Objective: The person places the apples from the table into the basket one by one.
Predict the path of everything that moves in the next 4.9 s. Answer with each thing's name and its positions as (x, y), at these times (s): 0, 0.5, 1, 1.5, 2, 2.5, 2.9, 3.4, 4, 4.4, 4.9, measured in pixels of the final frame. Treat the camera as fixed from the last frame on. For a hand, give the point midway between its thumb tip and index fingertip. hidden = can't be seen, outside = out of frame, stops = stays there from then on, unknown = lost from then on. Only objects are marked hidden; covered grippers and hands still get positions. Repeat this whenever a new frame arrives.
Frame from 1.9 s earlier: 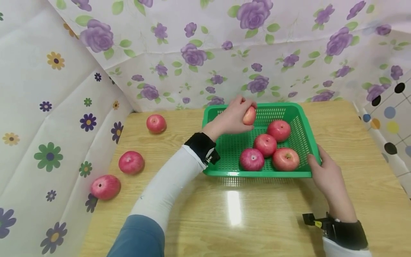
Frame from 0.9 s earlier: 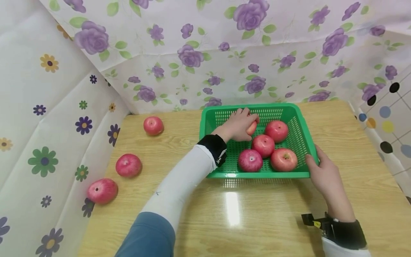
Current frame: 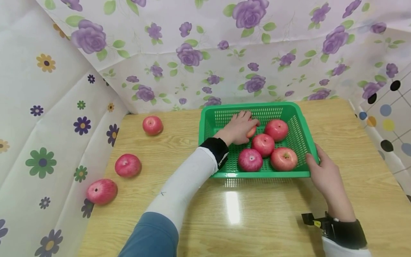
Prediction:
left hand: (250, 132) (251, 133) (252, 133) (251, 132) (253, 133) (252, 131) (247, 129) (245, 122) (236, 118) (230, 123) (203, 137)

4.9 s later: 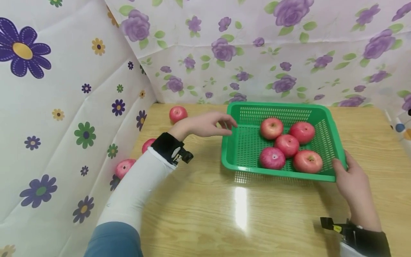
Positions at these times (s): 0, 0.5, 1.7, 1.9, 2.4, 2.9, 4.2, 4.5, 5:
small red apple: (179, 115) (179, 115) (180, 114) (180, 114) (179, 114) (179, 114) (180, 113) (183, 110) (191, 107)
left hand: (231, 131) (197, 129) (187, 111) (185, 113) (183, 115) (184, 115) (182, 113) (185, 108) (192, 106)

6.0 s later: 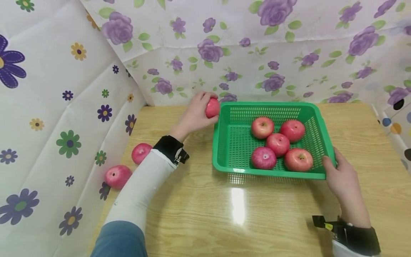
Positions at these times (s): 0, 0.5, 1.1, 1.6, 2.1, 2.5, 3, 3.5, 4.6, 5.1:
small red apple: (211, 108) (232, 116) (243, 130) (246, 142) (248, 143) (249, 144) (250, 144) (250, 144) (247, 143) (245, 144)
left hand: (215, 109) (233, 119) (243, 130) (246, 141) (248, 144) (248, 146) (254, 134) (249, 143) (250, 148) (250, 143)

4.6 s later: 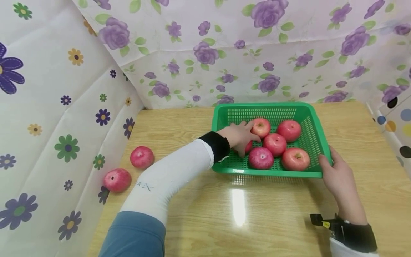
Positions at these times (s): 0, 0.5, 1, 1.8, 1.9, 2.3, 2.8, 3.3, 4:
left hand: (247, 149) (247, 144) (240, 134) (212, 136) (209, 138) (195, 146) (169, 147) (155, 146) (152, 151)

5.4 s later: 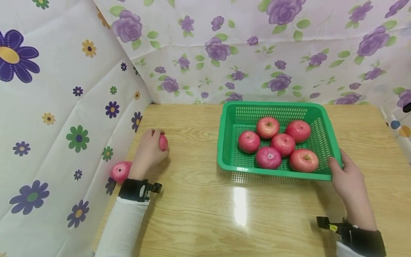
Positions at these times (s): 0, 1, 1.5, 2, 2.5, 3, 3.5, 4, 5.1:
round pink-red apple: (159, 143) (213, 118) (235, 116) (243, 117) (245, 116) (245, 119) (244, 125) (243, 126) (240, 125)
left hand: (164, 142) (218, 119) (239, 118) (245, 119) (247, 118) (247, 122) (245, 127) (245, 128) (212, 123)

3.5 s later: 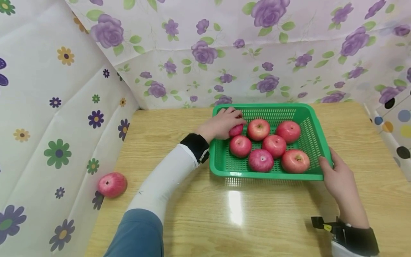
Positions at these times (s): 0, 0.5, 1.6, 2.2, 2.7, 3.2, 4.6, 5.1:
large pink-red apple: (112, 185) (112, 185) (112, 185) (112, 185) (112, 185) (112, 181) (131, 172) (166, 157)
left hand: (236, 129) (236, 130) (202, 128) (150, 151) (128, 171) (127, 173) (141, 167) (175, 151)

